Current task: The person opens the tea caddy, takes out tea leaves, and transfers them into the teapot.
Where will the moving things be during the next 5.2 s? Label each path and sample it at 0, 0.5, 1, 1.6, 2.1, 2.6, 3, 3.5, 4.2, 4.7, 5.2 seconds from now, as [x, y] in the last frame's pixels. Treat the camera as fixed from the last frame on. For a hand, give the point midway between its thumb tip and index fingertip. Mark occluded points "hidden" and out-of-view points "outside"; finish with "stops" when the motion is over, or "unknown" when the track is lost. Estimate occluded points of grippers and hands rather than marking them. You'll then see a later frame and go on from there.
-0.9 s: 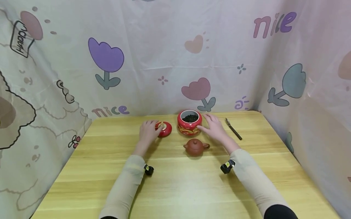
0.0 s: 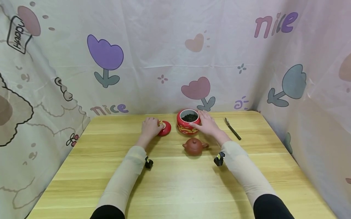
red tea caddy lid with gold tassel: [163, 128] [163, 127] [163, 127] [164, 120] [169, 116] [175, 113] [181, 113] [186, 113] [190, 113] stops
left hand: [156, 127] [157, 126] [157, 124] [157, 118] [162, 114] [169, 112] [174, 110] [180, 110] [185, 110] stops

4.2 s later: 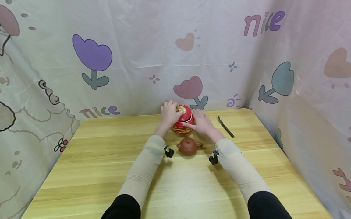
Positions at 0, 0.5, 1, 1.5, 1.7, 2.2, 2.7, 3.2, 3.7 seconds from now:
left hand: [178, 110] [178, 111] [178, 112] [178, 112] [178, 112] [179, 112] [179, 112] [177, 113] [173, 116]

